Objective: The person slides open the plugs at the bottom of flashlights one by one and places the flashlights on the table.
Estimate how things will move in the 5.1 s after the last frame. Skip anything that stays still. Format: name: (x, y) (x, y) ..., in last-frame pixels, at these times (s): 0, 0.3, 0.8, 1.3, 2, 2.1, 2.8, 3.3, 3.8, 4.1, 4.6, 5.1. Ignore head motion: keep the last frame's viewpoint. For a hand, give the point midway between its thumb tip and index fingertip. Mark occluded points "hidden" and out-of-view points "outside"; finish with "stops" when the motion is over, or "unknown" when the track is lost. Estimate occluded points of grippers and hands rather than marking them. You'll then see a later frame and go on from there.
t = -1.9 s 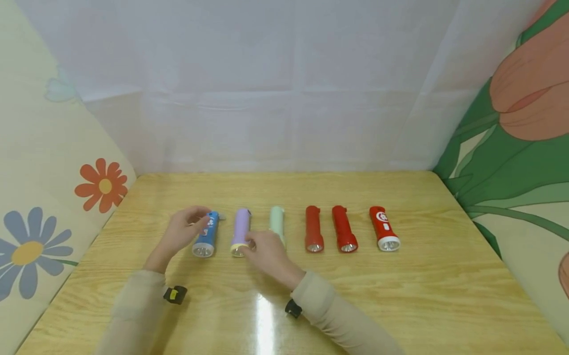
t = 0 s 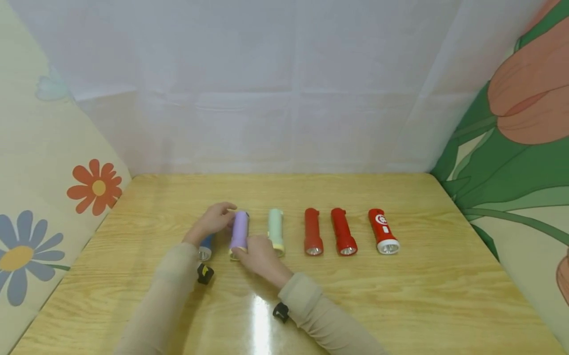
left hand: (236, 212) (238, 214) (237, 215) (237, 212) (235, 210) (235, 210) (235, 207) (234, 206) (233, 205) (231, 202) stops

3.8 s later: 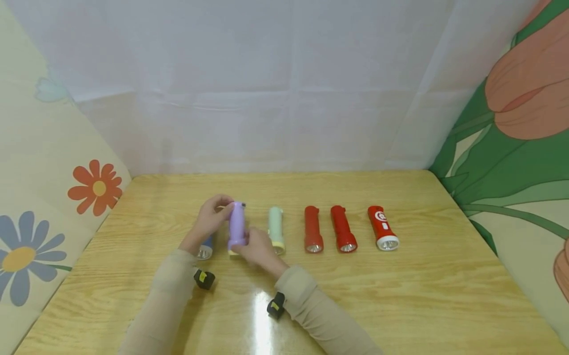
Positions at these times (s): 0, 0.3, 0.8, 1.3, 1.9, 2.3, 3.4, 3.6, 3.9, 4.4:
left hand: (234, 204) (231, 201) (231, 201) (229, 201) (229, 203) (228, 204) (229, 210) (229, 212) (228, 215) (229, 219)

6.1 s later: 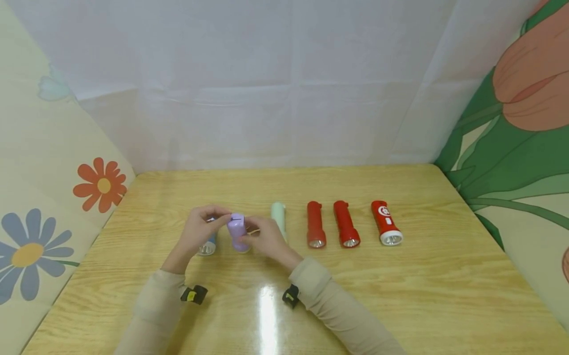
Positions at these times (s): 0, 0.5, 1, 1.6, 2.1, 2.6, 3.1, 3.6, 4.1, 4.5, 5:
right hand: (239, 232) (239, 233) (239, 234) (239, 234) (239, 234) (240, 234) (240, 235) (242, 238) stops

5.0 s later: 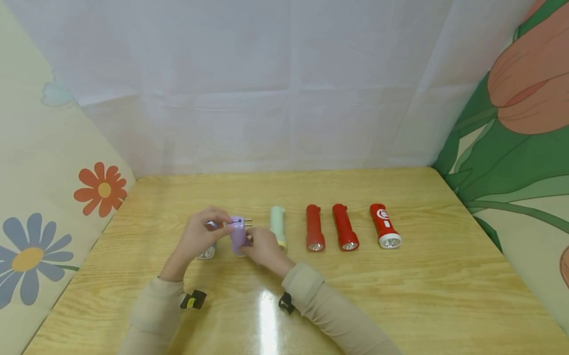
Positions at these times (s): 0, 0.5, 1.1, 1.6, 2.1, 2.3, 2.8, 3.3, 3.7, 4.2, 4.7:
left hand: (233, 228) (233, 225) (235, 219) (235, 215) (233, 212) (233, 211) (235, 208) stops

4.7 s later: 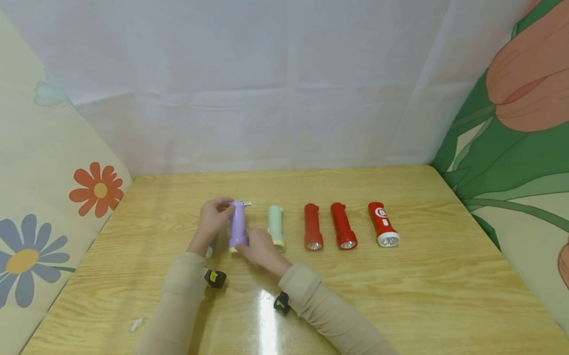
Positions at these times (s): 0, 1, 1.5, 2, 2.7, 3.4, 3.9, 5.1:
left hand: (234, 204) (236, 207) (237, 208) (238, 210) (239, 209) (238, 211) (240, 216) (257, 214)
right hand: (240, 245) (238, 244) (238, 244) (239, 245) (242, 244) (252, 237) (265, 239) (289, 239)

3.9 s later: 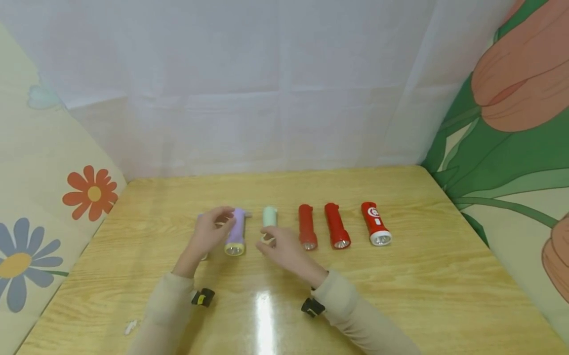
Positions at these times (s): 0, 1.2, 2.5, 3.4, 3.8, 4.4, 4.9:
left hand: (235, 216) (252, 215) (261, 208) (266, 209) stops
right hand: (260, 239) (283, 239) (281, 236) (272, 243) stops

